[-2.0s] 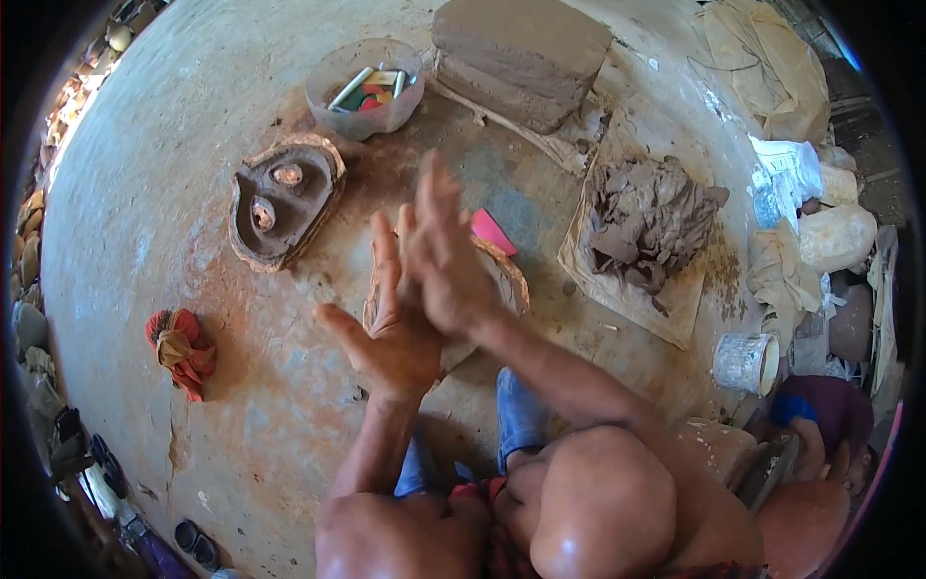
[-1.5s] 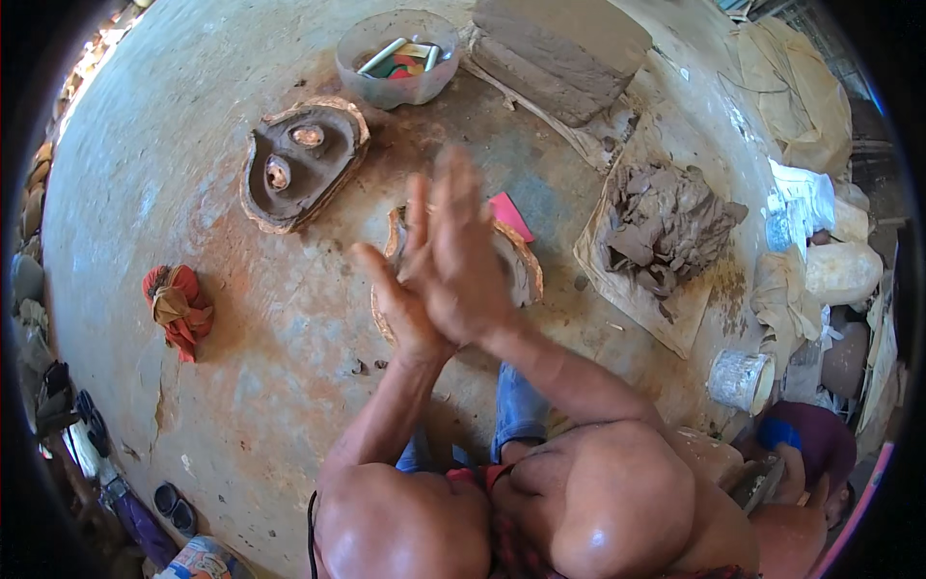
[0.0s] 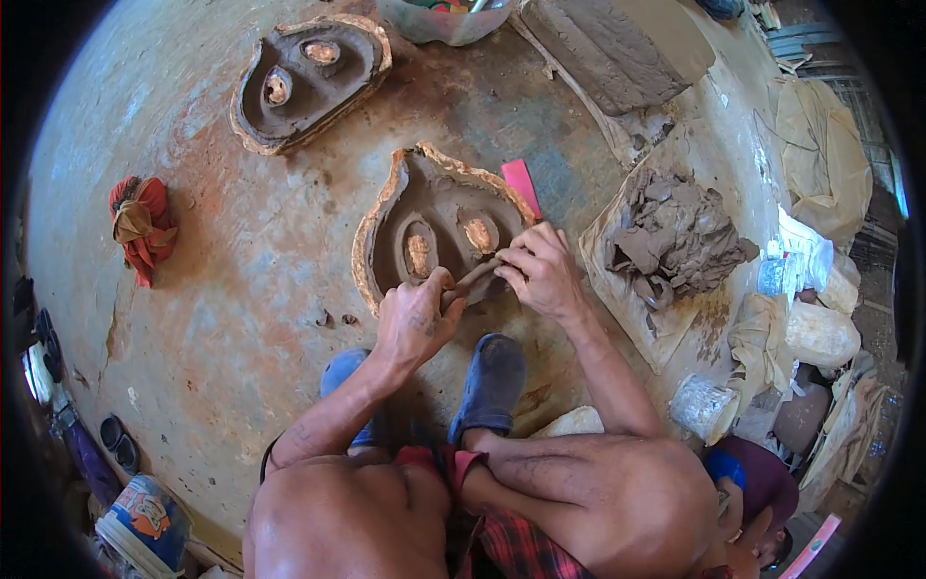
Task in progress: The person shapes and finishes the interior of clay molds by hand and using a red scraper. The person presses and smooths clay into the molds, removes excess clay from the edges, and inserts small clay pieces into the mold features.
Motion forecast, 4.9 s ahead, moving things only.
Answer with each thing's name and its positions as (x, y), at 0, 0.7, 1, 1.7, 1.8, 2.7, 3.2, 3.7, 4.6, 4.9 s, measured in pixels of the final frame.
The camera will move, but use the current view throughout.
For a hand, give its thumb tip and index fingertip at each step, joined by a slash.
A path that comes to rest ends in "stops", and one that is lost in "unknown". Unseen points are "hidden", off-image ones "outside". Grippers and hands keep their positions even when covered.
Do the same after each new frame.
rolled clay coil: (472, 278) (468, 273) (465, 270) (465, 249) (449, 250) (451, 233) (446, 218) (447, 202) (458, 205) (457, 206)
left hand: (459, 303)/(447, 285) (448, 295)/(439, 278) (446, 287)/(439, 267) (445, 253)/(444, 233) (438, 251)/(439, 232) (435, 221)/(437, 201) (433, 212)/(438, 188) (434, 207)/(441, 177) (459, 257)/(425, 183) (450, 252)/(438, 176)
right hand: (500, 272)/(505, 257) (499, 270)/(491, 186) (485, 277)/(490, 200) (472, 270)/(501, 202) (469, 274)/(496, 203) (462, 250)/(490, 193) (454, 236)/(490, 190) (453, 224)/(491, 185) (455, 186)/(452, 169) (470, 191)/(470, 178)

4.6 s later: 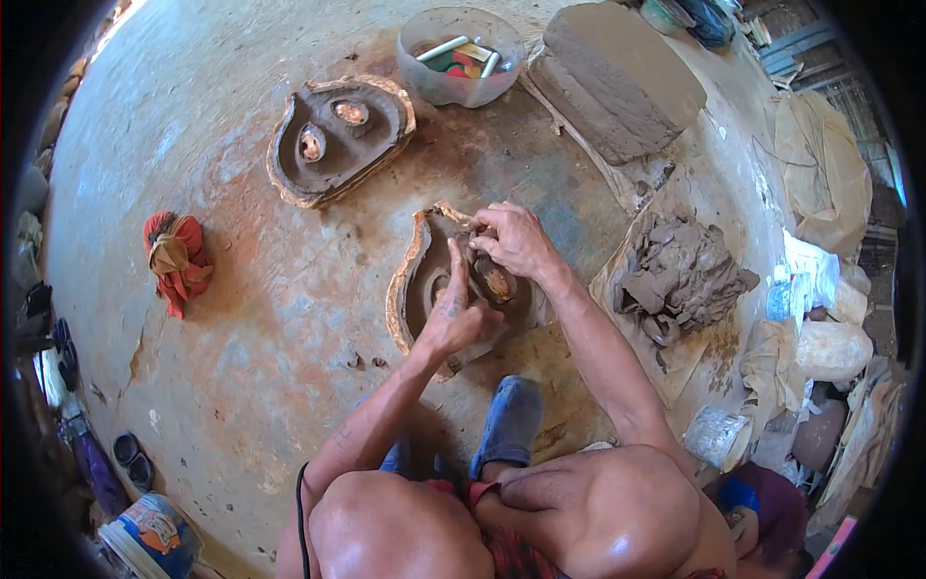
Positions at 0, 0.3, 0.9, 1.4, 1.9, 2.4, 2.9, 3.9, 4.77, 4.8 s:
rolled clay coil: (473, 258) (472, 259) (498, 264) hidden hidden hidden hidden hidden hidden hidden
left hand: (475, 306)/(442, 238) (466, 301)/(454, 231) (462, 281)/(487, 223) (395, 261)/(400, 246) (395, 263)/(402, 251) (389, 267)/(398, 258) (387, 274)/(395, 264) (385, 286)/(392, 277) (392, 270)/(402, 262) (393, 271)/(402, 262)
right hand: (470, 240)/(467, 224) (484, 244)/(483, 232) (511, 262)/(501, 252) (525, 277)/(499, 259) (527, 283)/(511, 265) (528, 293)/(524, 279) (525, 297)/(526, 295) (513, 318)/(538, 236) (506, 321)/(493, 262) (506, 323)/(495, 264)

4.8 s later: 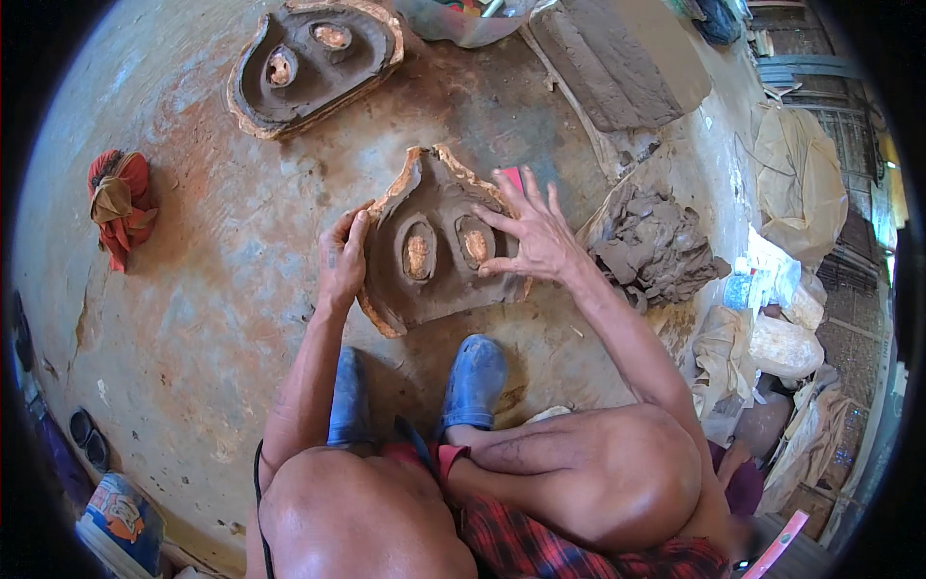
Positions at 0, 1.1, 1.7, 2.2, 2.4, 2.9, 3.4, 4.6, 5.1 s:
left hand: (365, 213)/(374, 205) (386, 182)/(394, 182) (369, 214)/(378, 210) (368, 220)/(377, 214) (370, 220)/(379, 215) (372, 218)/(382, 213) (369, 229)/(379, 223) (385, 247)/(382, 239) (387, 249)/(385, 240)
right hand: (483, 278)/(475, 215) (531, 237)/(487, 214) (505, 351)/(488, 305) (458, 272)/(466, 228) (451, 279)/(458, 227) (480, 342)/(487, 338) (507, 255)/(516, 255) (427, 172)/(417, 155) (422, 131)/(423, 123)

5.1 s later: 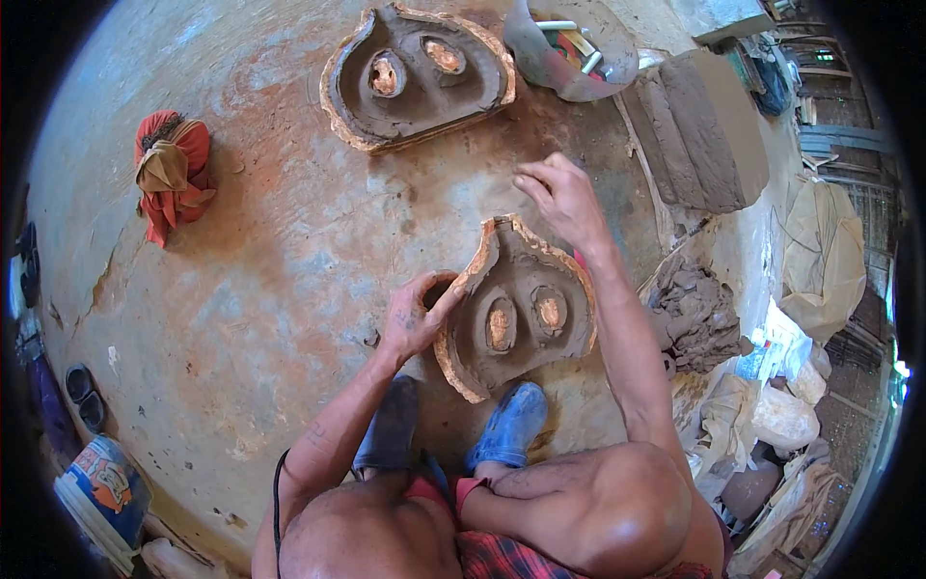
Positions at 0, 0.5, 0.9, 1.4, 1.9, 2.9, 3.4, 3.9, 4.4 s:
right hand: (517, 183)/(517, 172) (558, 239)/(557, 219) (531, 235)/(537, 215) (508, 239)/(506, 222) (503, 228)/(522, 225) (502, 224)/(524, 227) (522, 225)/(528, 198) (520, 237)/(521, 205) (528, 244)/(521, 204)

